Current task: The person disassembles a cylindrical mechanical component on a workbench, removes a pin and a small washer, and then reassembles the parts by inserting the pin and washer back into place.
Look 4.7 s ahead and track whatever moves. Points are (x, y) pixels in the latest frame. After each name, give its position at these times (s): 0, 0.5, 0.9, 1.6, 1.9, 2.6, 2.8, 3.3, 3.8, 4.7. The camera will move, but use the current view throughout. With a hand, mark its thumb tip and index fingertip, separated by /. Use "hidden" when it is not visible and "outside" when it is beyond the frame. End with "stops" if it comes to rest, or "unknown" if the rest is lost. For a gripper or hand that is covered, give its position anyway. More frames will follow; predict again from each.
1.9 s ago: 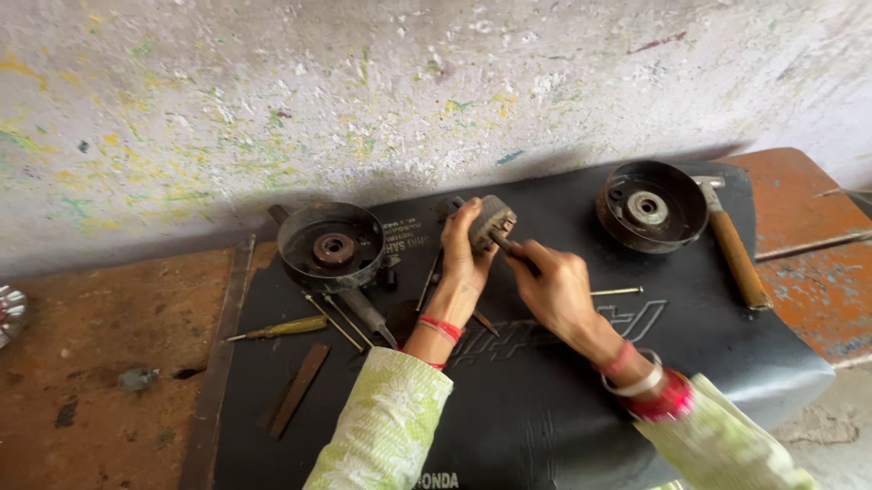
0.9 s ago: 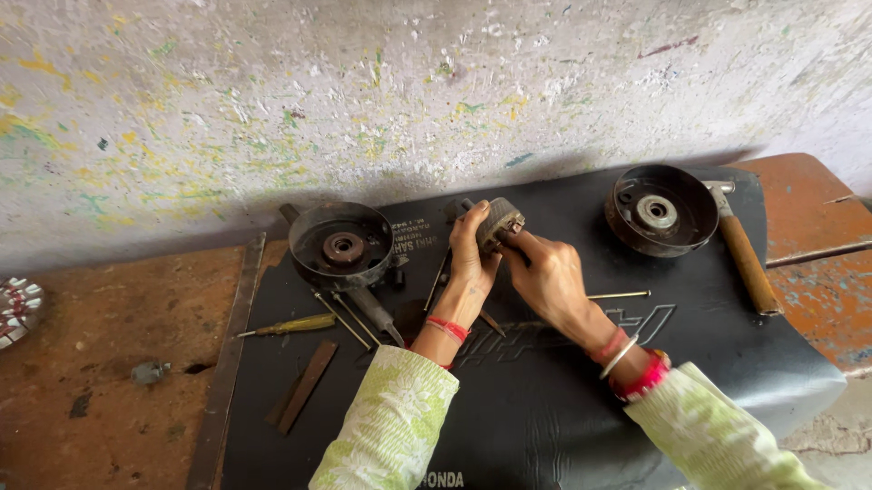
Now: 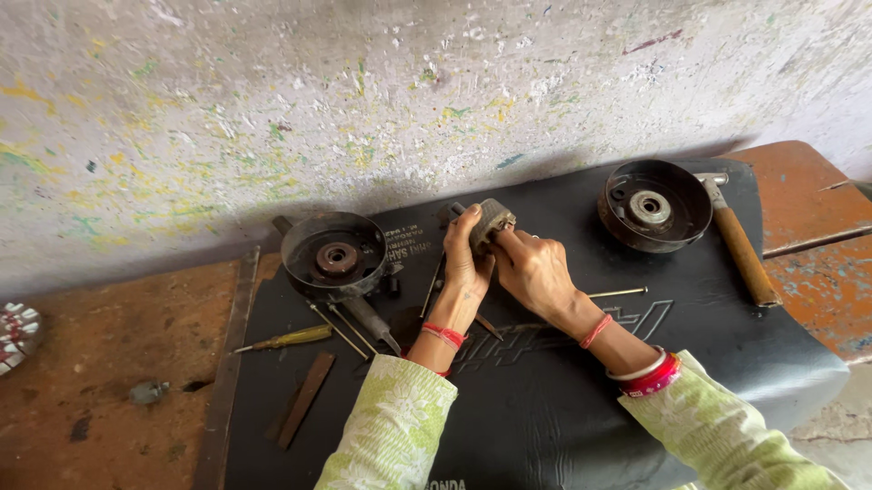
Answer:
dark folded piece of sandpaper: (495, 244) (596, 264) (523, 259) (528, 273) (515, 269) (519, 269) (520, 269) (523, 269) (525, 261) (582, 228)
right hand: (495, 249)/(499, 243) (588, 231)/(576, 238) (519, 225)/(514, 225) (523, 237)/(516, 238) (501, 241)/(500, 256) (509, 253)/(519, 243) (498, 239)/(506, 243) (513, 232)/(503, 247) (532, 226)/(520, 238) (572, 220)/(555, 215)

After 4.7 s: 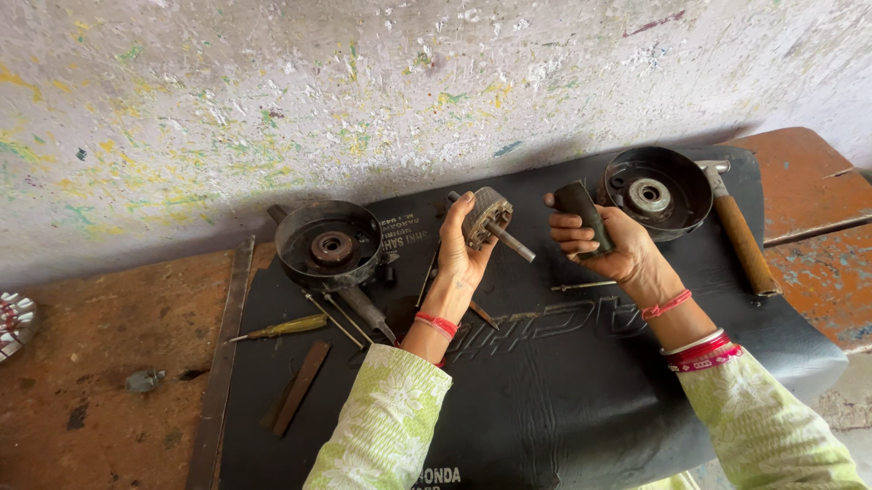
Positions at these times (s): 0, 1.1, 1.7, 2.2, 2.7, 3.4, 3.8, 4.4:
dark folded piece of sandpaper: (582, 216) (522, 246) (524, 252) (512, 236) (495, 232) hidden hidden (556, 243)
right hand: (571, 207)/(554, 203) (520, 218)/(514, 213) (502, 233)/(506, 235) (497, 238)/(512, 230) (494, 243)/(507, 232) (507, 243)/(513, 236) (497, 227)/(499, 227) (552, 237)/(551, 238)

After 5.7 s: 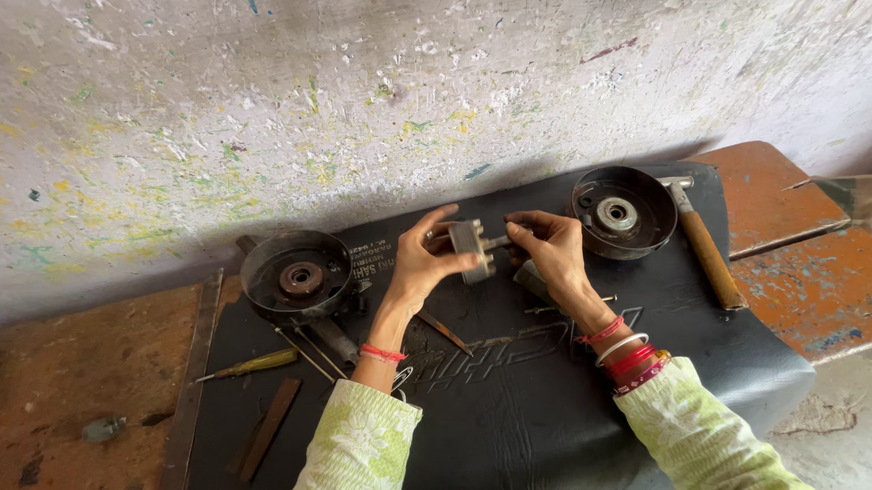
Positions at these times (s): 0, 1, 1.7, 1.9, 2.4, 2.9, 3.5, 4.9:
cylindrical metal motor rotor with shaft: (470, 250) (460, 256) (456, 256) (453, 256) (452, 255) (457, 254) stops
small dark washer: hidden hidden hidden (505, 221) (504, 221) (507, 219) (476, 245) hidden
left hand: (476, 265)/(457, 210) (477, 300)/(460, 206) (474, 294)/(455, 211) (473, 293)/(454, 213) (477, 290)/(453, 222) (481, 290)/(450, 226) stops
right hand: (510, 228)/(506, 219) (581, 210)/(593, 199) (569, 186)/(569, 186) (514, 216)/(511, 216) (511, 224)/(515, 216) (513, 225)/(511, 208) (479, 253)/(493, 200) (590, 201)/(590, 184)

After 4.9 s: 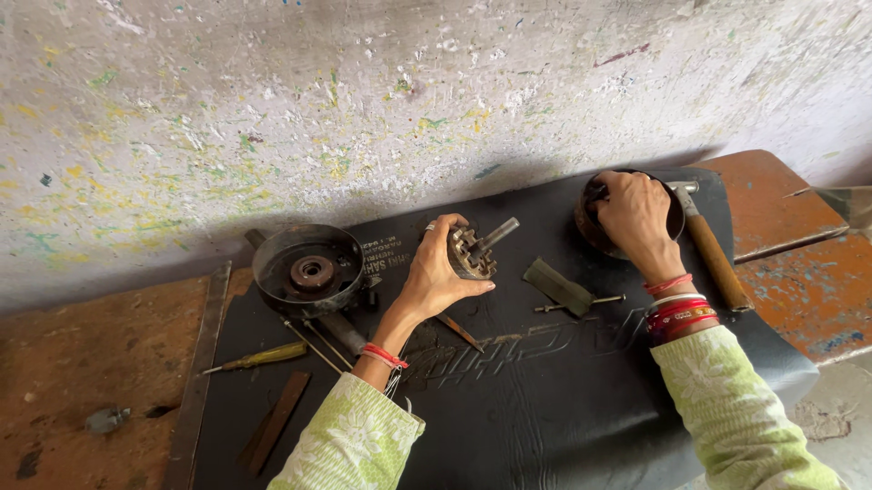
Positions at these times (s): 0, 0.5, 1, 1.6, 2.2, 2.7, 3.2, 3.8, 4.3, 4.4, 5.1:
small dark washer: hidden hidden (519, 218) (516, 219) (515, 223) (514, 224) (486, 244) stops
right hand: (602, 202)/(601, 184) (609, 179)/(616, 164) (522, 225)/(520, 208) (521, 228)/(518, 208) (512, 233)/(511, 214) (511, 237)/(509, 220) (487, 257)/(486, 241) (493, 263)/(489, 242) (497, 259)/(490, 240) (498, 260)/(489, 245) (496, 260)/(485, 237)

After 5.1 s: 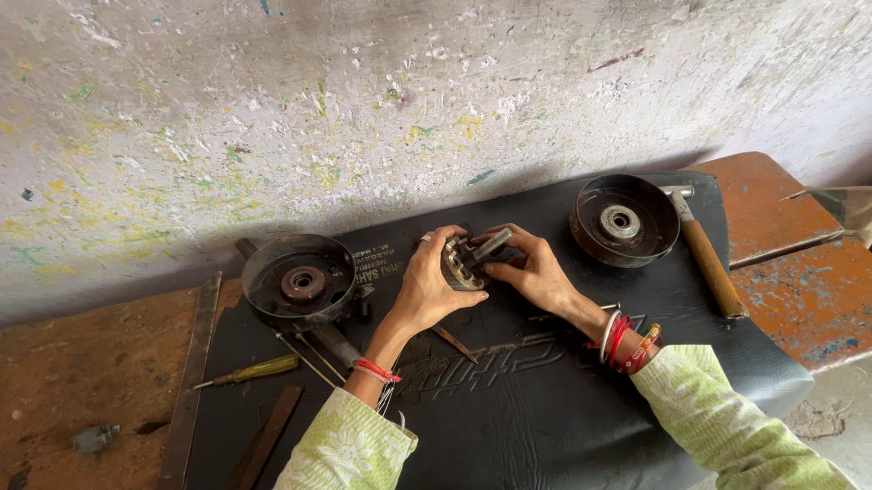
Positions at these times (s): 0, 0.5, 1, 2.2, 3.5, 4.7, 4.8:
right hand: (488, 270)/(476, 246) (481, 267)/(478, 250) (485, 267)/(477, 241) (496, 246)/(499, 230) (541, 216)/(567, 253) (497, 255)/(492, 230) (499, 252)/(498, 218)

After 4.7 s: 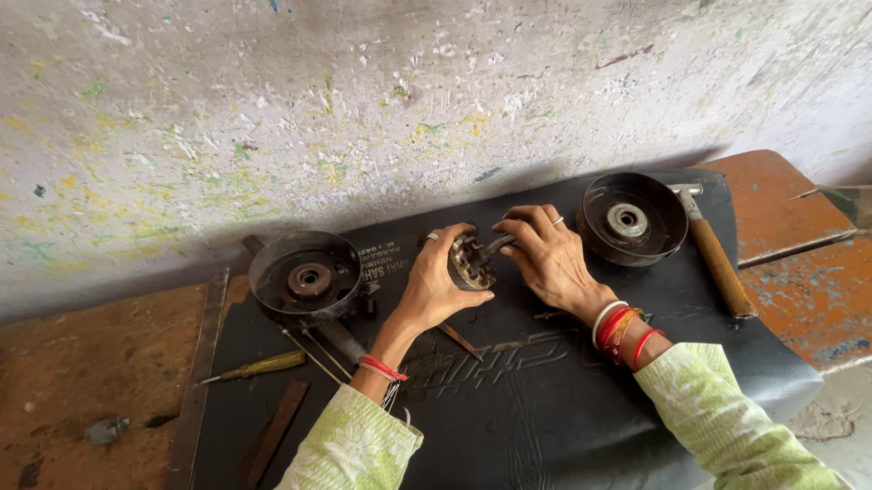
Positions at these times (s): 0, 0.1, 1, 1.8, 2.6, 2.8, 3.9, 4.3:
cylindrical metal motor rotor with shaft: (470, 263) (470, 262) (457, 246) (478, 254) (495, 235) (470, 255) (472, 262) (469, 263)
dark folded piece of sandpaper: (548, 289) (548, 289) (548, 289) hidden hidden hidden (543, 283) (550, 262)
left hand: (491, 297)/(473, 230) (489, 299)/(470, 228) (488, 270)/(441, 210) (482, 249)/(457, 232) (434, 235)/(421, 196) (455, 280)/(464, 207) (488, 299)/(470, 226) (487, 300)/(461, 220)
right hand: (503, 250)/(498, 225) (505, 247)/(504, 213) (527, 225)/(528, 205) (470, 298)/(501, 222) (490, 267)/(515, 203) (475, 289)/(495, 215) (539, 294)/(553, 281) (546, 270)/(551, 258)

